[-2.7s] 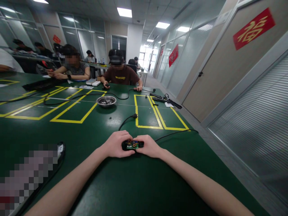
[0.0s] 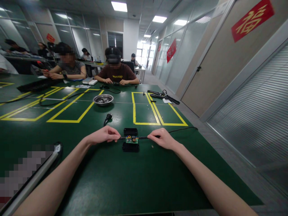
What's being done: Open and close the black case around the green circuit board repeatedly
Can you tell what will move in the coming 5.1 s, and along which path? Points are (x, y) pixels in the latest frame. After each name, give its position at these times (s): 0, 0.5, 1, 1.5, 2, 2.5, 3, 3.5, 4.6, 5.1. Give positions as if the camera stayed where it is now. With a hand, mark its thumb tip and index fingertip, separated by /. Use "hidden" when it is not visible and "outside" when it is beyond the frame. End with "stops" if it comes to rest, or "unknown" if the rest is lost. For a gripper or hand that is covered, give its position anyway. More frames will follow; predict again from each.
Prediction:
green circuit board with power cord: (132, 140) (131, 145) (131, 146) (131, 147) (131, 145) (131, 139) stops
black case bottom half: (131, 148) (131, 148) (131, 148) (131, 150) (132, 148) (131, 140) stops
left hand: (122, 138)/(119, 142) (121, 144)/(118, 146) (121, 147)/(119, 147) (122, 148)/(118, 149) (125, 146)/(122, 146) (124, 133)/(123, 136) (125, 133)/(125, 131) (125, 132)/(125, 131) (123, 134)/(123, 131) (125, 136)/(124, 134)
right hand: (146, 136)/(148, 141) (145, 139)/(149, 146) (145, 141)/(150, 147) (140, 147)/(140, 148) (141, 146)/(139, 147) (140, 134)/(139, 137) (139, 133)/(137, 131) (137, 132)/(138, 131) (138, 132)/(138, 132) (141, 135)/(140, 137)

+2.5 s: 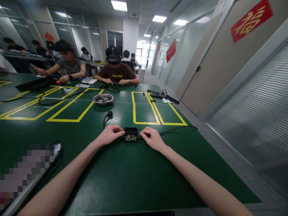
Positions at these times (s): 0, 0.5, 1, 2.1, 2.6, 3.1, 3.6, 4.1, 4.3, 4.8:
black case bottom half: (131, 140) (131, 140) (131, 140) (131, 140) (131, 140) (131, 141) (136, 141) (137, 143) (139, 143) (137, 146)
black case top half: (131, 131) (131, 130) (131, 130) (131, 131) (131, 134) (131, 137) (136, 138) (137, 140) (139, 140) (137, 141)
left hand: (124, 133)/(123, 135) (124, 132)/(125, 131) (125, 131)/(125, 131) (123, 133)/(123, 131) (125, 136)/(124, 134) (124, 134)/(125, 134) (134, 140)/(129, 140) (138, 143)/(130, 141) (138, 141)/(130, 142) (137, 148)/(133, 142)
right hand: (140, 133)/(139, 137) (139, 132)/(137, 130) (137, 131)/(137, 131) (138, 131)/(137, 131) (141, 134)/(140, 136) (140, 135)/(138, 135) (134, 145)/(135, 138) (134, 147)/(135, 141) (135, 146)/(133, 140) (138, 138)/(136, 138)

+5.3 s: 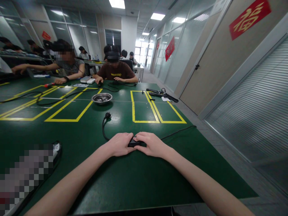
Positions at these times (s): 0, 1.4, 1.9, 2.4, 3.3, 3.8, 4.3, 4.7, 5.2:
green circuit board with power cord: hidden hidden hidden hidden (176, 117) (175, 117) (180, 115) (175, 118) (153, 124)
black case bottom half: (137, 145) (175, 102) (177, 113) (173, 117) (176, 118) (175, 119) (174, 119) (174, 120) (151, 128)
black case top half: (136, 142) (178, 100) (177, 110) (173, 115) hidden hidden (171, 117) (171, 118) (150, 121)
left hand: (135, 148)/(131, 143) (134, 140)/(130, 141) (134, 140)/(131, 141) (134, 141)/(132, 141) (134, 140)/(131, 141) (134, 141)/(131, 142) (134, 141)/(131, 142) (134, 140)/(131, 142) (132, 138)/(132, 136)
right hand: (135, 148)/(135, 144) (177, 104)/(179, 108) (175, 115)/(177, 114) (172, 118)/(173, 116) (172, 117)/(174, 117) (170, 119)/(174, 117) (176, 116)/(179, 113) (174, 120)/(174, 119) (156, 126)/(152, 127)

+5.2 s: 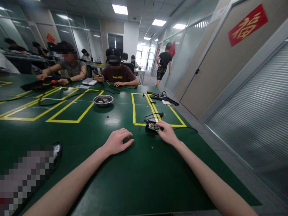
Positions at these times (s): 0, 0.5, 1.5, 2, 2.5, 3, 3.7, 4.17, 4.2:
green circuit board with power cord: (153, 127) (138, 145) (135, 141) (134, 142) (135, 138) (135, 137) (135, 146) (135, 144) (135, 144)
black case bottom half: (152, 131) (136, 149) (137, 152) (136, 150) (135, 148) (135, 148) (135, 149) (135, 146) (135, 146)
black case top half: (150, 124) (137, 140) (136, 134) stops
left hand: (133, 140)/(132, 139) (137, 154)/(132, 147) (133, 146)/(135, 138) (126, 142)/(127, 140) (127, 138)/(127, 139) (127, 138)/(124, 139) (129, 149)/(125, 147) (128, 142)/(125, 144) (128, 141)/(125, 144)
right hand: (157, 129)/(153, 130) (141, 144)/(136, 143) (138, 143)/(136, 140) (139, 146)/(135, 135) (143, 139)/(142, 136) (146, 134)/(147, 141) (144, 143)/(144, 145) stops

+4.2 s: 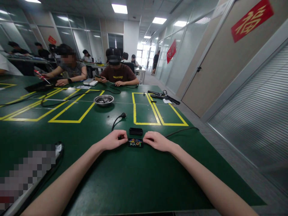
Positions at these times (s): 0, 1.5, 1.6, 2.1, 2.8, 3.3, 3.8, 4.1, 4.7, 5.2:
black case bottom half: (135, 145) (136, 144) (136, 144) (136, 144) (136, 144) (139, 143) stops
black case top half: (136, 131) (137, 131) (137, 132) (136, 133) (136, 137) (139, 139) (141, 142) (143, 141) (139, 141) (140, 140)
left hand: (129, 141)/(125, 143) (130, 132)/(130, 132) (130, 132)/(131, 133) (129, 133)/(129, 133) (129, 134)/(129, 137) (134, 140)/(133, 138) (140, 140)/(132, 144) (140, 138)/(134, 143) (136, 134)/(130, 142) (131, 132)/(127, 141)
right hand: (143, 141)/(144, 145) (144, 132)/(142, 133) (143, 132)/(142, 134) (143, 133)/(143, 135) (142, 137)/(145, 139) (139, 144)/(139, 139) (137, 150)/(138, 142) (136, 146)/(141, 146) (135, 146)/(134, 146) (135, 145)/(132, 139)

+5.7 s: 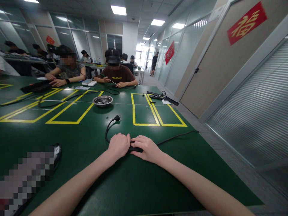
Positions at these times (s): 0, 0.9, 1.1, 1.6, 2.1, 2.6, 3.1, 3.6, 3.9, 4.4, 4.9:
black case bottom half: (136, 149) (146, 126) (168, 110) (170, 118) (169, 119) (169, 118) (170, 121) (169, 119) (165, 122) stops
black case top half: (135, 146) (147, 123) (171, 109) (170, 116) (169, 117) (169, 116) (172, 117) hidden hidden hidden hidden
left hand: (127, 140)/(127, 140) (125, 131)/(120, 141) (133, 137)/(125, 146) (135, 138)/(127, 147) stops
right hand: (131, 153)/(131, 150) (147, 127)/(148, 127) (170, 110)/(169, 112) (168, 118)/(170, 117) (168, 119)/(169, 117) (167, 118)/(168, 116) (174, 115)/(174, 114) (165, 119)/(169, 116) (167, 118)/(169, 117) (167, 117)/(171, 119) (168, 117)/(168, 118)

